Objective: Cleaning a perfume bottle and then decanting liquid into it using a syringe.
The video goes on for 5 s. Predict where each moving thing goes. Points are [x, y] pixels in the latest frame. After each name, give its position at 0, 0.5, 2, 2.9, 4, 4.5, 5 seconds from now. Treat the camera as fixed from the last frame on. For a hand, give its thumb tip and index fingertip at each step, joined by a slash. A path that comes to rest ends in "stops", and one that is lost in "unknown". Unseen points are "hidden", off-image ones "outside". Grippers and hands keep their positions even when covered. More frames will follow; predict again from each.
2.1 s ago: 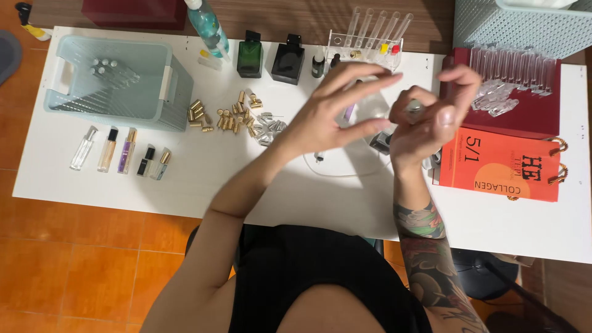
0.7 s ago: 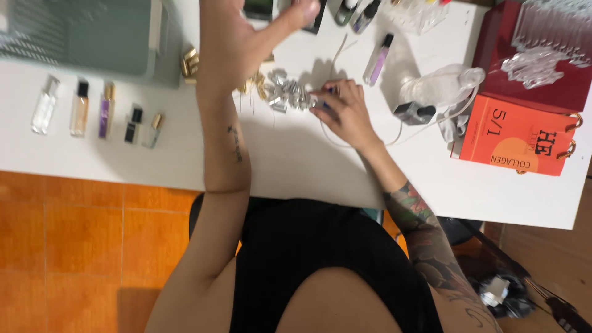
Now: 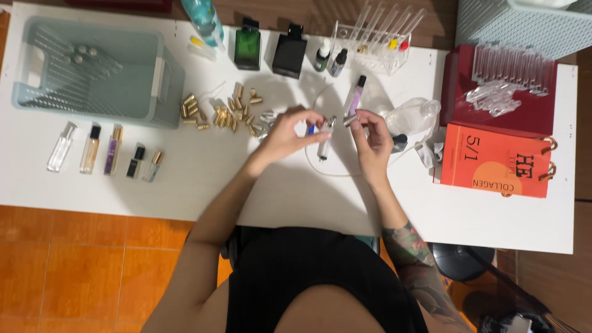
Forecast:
small clear glass perfume bottle: [328, 130] [330, 144] [330, 152] [328, 139] [327, 142] [322, 135] [324, 135]
silver bottle cap: [350, 119] [345, 130] [335, 135] [328, 120] stops
white wiping cloth: [427, 154] [427, 154] [427, 154] [427, 154] [403, 172] [331, 134] [324, 144]
left hand: [327, 139]/[323, 124] [330, 152]/[328, 139] [330, 153]/[328, 145] [332, 159]/[326, 107] [332, 161]/[326, 109] [329, 155]/[317, 107] [328, 153]/[322, 108]
right hand: [353, 125]/[357, 112] [349, 134]/[353, 121] [324, 160]/[339, 125] [372, 175]/[371, 163] [422, 175]/[424, 172] [346, 139]/[345, 138] [334, 143]/[328, 128]

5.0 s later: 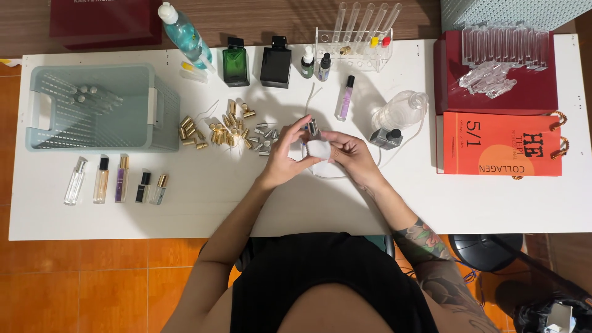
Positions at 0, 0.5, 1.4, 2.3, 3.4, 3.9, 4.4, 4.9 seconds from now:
small clear glass perfume bottle: [315, 142] [313, 148] [313, 149] [314, 151] [322, 157] [322, 157] [318, 152] [321, 150]
silver bottle cap: [313, 128] [314, 132] [314, 136] [313, 138] [322, 142] [323, 142] [318, 139] [321, 135]
white wiping cloth: [317, 151] [310, 156] [309, 159] [310, 165] [324, 164] [323, 164] stops
left hand: [321, 160]/[308, 117] [320, 161]/[312, 122] [316, 159]/[312, 126] [307, 155]/[310, 127] [324, 174]/[320, 137] [323, 174]/[319, 136] [318, 160]/[314, 129] [316, 158]/[317, 130]
right hand: [327, 149]/[319, 135] [322, 155]/[315, 148] [319, 159]/[313, 154] [317, 163]/[317, 160] [323, 157]/[324, 160] [324, 157]/[324, 159] [320, 158]/[321, 160] [328, 150]/[323, 157]

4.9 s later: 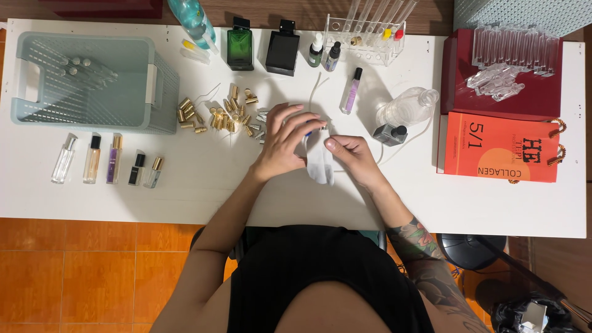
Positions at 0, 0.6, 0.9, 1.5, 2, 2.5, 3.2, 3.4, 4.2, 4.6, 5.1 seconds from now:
white wiping cloth: [319, 159] [314, 158] [309, 151] [314, 157] [315, 157] [312, 156] [317, 157] [313, 160] [317, 164] [308, 151] [309, 149]
left hand: [317, 151]/[321, 123] [302, 144]/[322, 124] [320, 144]/[314, 112] [311, 146]/[321, 121] [319, 144]/[325, 121] [317, 142]/[319, 115] [319, 150]/[325, 125] [314, 140]/[313, 112] [324, 153]/[319, 120] [319, 143]/[313, 113] [298, 136]/[310, 113]
right hand: [329, 144]/[324, 150] [324, 149]/[325, 150] [321, 152]/[318, 149] [324, 149]/[324, 151] [325, 147]/[323, 144] [322, 149]/[319, 149] [326, 147]/[328, 151] [320, 151]/[315, 148] [323, 146]/[318, 143] [321, 152]/[319, 149] [321, 152]/[322, 147]

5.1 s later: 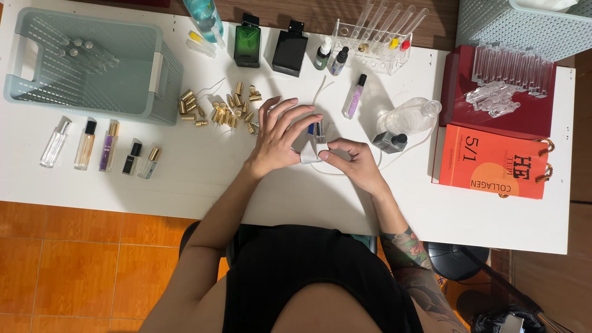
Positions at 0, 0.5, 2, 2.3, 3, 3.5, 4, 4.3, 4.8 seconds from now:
white wiping cloth: [311, 153] [311, 161] [315, 155] [314, 157] [317, 159] [316, 163] [312, 160] [320, 170] [320, 167]
left hand: [301, 139]/[317, 117] [323, 153]/[320, 118] [323, 154]/[320, 119] [324, 155]/[322, 119] [323, 160]/[328, 127] [323, 162]/[325, 127] [324, 157]/[319, 120] [325, 163]/[331, 135] [329, 164]/[329, 130]

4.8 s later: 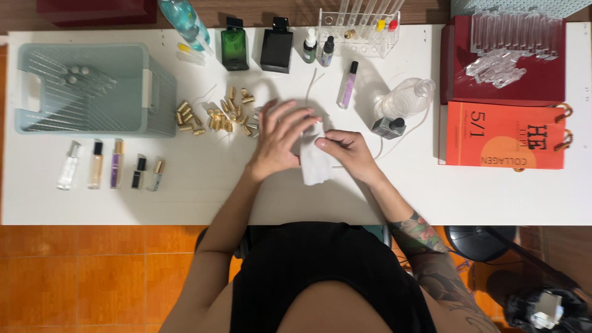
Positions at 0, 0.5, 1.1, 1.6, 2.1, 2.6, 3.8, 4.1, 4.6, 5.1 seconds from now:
white wiping cloth: [314, 157] [308, 147] [314, 151] [308, 138] [316, 145] [313, 146] [315, 138] [311, 132] [317, 139] [318, 140]
left hand: [322, 153]/[316, 119] [320, 138]/[305, 99] [323, 147]/[317, 116] [313, 132]/[307, 106] [326, 143]/[317, 116] [323, 141]/[316, 113] [321, 133]/[320, 109] [324, 132]/[308, 97] [325, 136]/[320, 108] [319, 133]/[323, 110]
right hand: [320, 144]/[318, 147] [321, 145]/[310, 136] [320, 135]/[320, 140] [316, 137]/[315, 137] [323, 134]/[320, 130] [322, 136]/[317, 134] [323, 132]/[320, 135] [321, 133]/[315, 133] [326, 131]/[319, 131] [327, 130]/[321, 132]

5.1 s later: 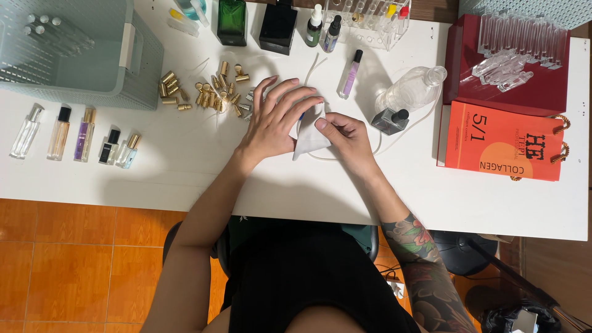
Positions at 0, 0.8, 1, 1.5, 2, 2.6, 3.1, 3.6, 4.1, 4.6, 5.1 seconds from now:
small clear glass perfume bottle: hidden hidden hidden hidden hidden hidden hidden hidden [301, 121] [309, 124] [311, 130]
silver bottle cap: hidden hidden hidden hidden hidden hidden hidden hidden [300, 97] [307, 101] [314, 108]
white wiping cloth: [310, 133] [311, 139] [309, 130] [310, 134] [310, 140] [308, 140] [309, 138] [309, 142] [314, 126] [326, 110] [319, 121]
left hand: [313, 125]/[319, 99] [304, 125]/[319, 106] [311, 123]/[316, 96] [309, 125]/[319, 101] [316, 129]/[321, 103] [312, 126]/[320, 103] [315, 125]/[320, 101] [318, 133]/[320, 103] [315, 139]/[299, 85] [322, 140]/[306, 87] [321, 151]/[314, 95]
right hand: [320, 123]/[314, 125] [321, 123]/[316, 128] [321, 123]/[316, 127] [321, 123]/[317, 131] [321, 125]/[316, 128] [321, 126]/[315, 130] [320, 126]/[316, 132] [322, 125]/[316, 132] [330, 119]/[316, 121] [350, 112]/[332, 121] [323, 137]/[314, 130]

